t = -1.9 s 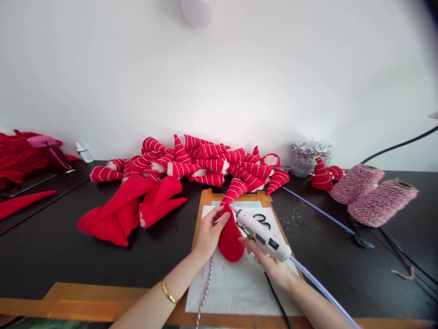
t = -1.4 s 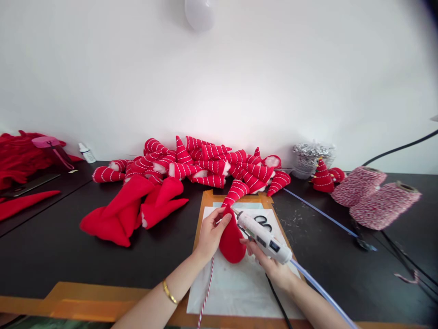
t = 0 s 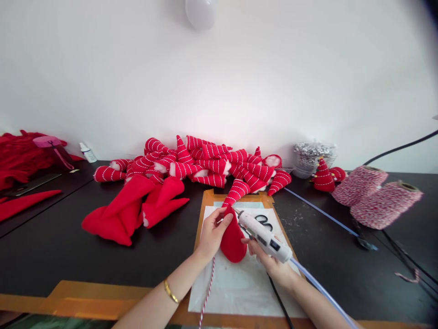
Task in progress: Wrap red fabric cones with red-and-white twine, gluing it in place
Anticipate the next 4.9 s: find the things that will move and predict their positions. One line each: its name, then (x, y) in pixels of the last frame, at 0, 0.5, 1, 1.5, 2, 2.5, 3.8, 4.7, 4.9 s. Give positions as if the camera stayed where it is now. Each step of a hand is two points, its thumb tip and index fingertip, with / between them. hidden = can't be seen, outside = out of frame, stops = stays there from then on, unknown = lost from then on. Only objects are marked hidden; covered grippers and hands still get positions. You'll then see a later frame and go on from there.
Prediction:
stuffed red fabric cone: (233, 240) (233, 240) (233, 240) (232, 240) (235, 235) (242, 235) (242, 245) stops
white hot glue gun: (266, 239) (265, 239) (266, 238) (267, 232) (259, 209) (264, 206) (257, 210) stops
red-and-white twine strand: (209, 286) (209, 286) (209, 286) (209, 286) (213, 272) (210, 274) (226, 267) stops
left hand: (232, 215)/(233, 212) (232, 214)/(234, 213) (232, 214)/(233, 212) (229, 213)/(226, 211) (222, 207)/(223, 210) (221, 223)/(218, 229) (239, 212)/(236, 215) stops
right hand: (249, 242)/(242, 240) (249, 240)/(249, 250) (249, 241)/(249, 251) (252, 234)/(254, 245) (241, 215)/(244, 211) (245, 215)/(249, 211) (240, 223)/(244, 216) (239, 224)/(242, 220) (238, 226)/(243, 220)

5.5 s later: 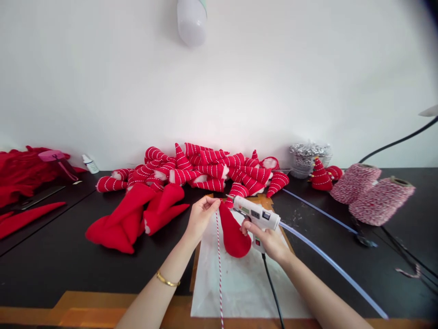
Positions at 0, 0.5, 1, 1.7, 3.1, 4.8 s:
white hot glue gun: (257, 216) (254, 218) (252, 217) (253, 218) (252, 219) (311, 215)
right hand: (245, 221)/(246, 231) (241, 223)/(244, 237) (240, 223)/(243, 237) (241, 223)/(244, 237) (240, 224)/(242, 237) (310, 221)/(313, 219)

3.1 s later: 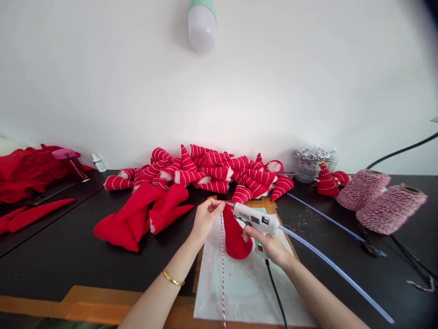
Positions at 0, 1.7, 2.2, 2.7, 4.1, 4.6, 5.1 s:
stuffed red fabric cone: (236, 237) (235, 236) (235, 238) (235, 231) (260, 217) (226, 220) (221, 209)
white hot glue gun: (258, 221) (317, 219) (323, 227) stops
red-and-white twine strand: (223, 263) (222, 269) (222, 271) (222, 228) (233, 274) (232, 295) (234, 292)
left hand: (226, 204)/(223, 207) (223, 204)/(220, 204) (223, 204)/(220, 206) (224, 205)/(220, 205) (234, 221)/(239, 219) unknown
right hand: (245, 226)/(247, 240) (315, 227)/(319, 224) outside/(238, 316) unknown

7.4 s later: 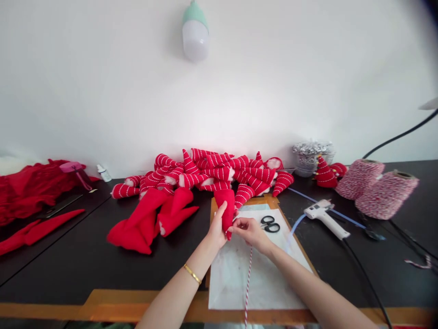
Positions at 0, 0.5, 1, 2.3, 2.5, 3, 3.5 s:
left hand: (225, 202)/(231, 207) (221, 202)/(233, 205) (230, 204)/(234, 206) (214, 202)/(227, 209) (213, 201)/(227, 211) (218, 204)/(231, 208) (226, 202)/(223, 199)
right hand: (226, 229)/(232, 234) (225, 227)/(230, 234) (231, 232)/(242, 237) (232, 229)/(234, 233) (233, 229)/(236, 232) (233, 228)/(238, 232) (231, 226)/(237, 229)

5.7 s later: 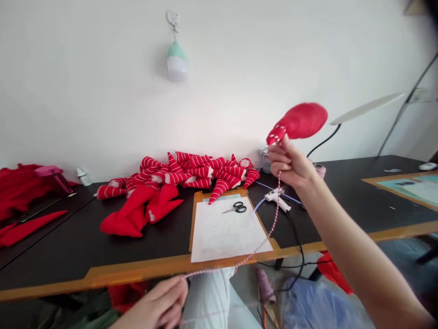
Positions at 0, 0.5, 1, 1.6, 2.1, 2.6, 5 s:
stuffed red fabric cone: (300, 122) (227, 159) (226, 173) (207, 202) (205, 202) (203, 201) (209, 199)
red-and-white twine strand: (264, 243) (135, 229) (230, 232) (237, 246) (234, 236) (232, 238) (239, 242)
right hand: (283, 134)/(288, 149) (224, 170)/(231, 180) (223, 182)/(230, 188) (209, 213)/(212, 215) (209, 205)/(213, 211) (209, 204)/(214, 210) (212, 206)/(215, 209)

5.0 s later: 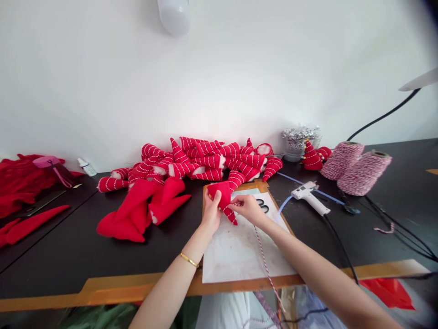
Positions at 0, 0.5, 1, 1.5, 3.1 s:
left hand: (223, 191)/(215, 187) (214, 188)/(224, 194) (205, 188)/(226, 191) (217, 188)/(221, 187) (226, 193)/(222, 188)

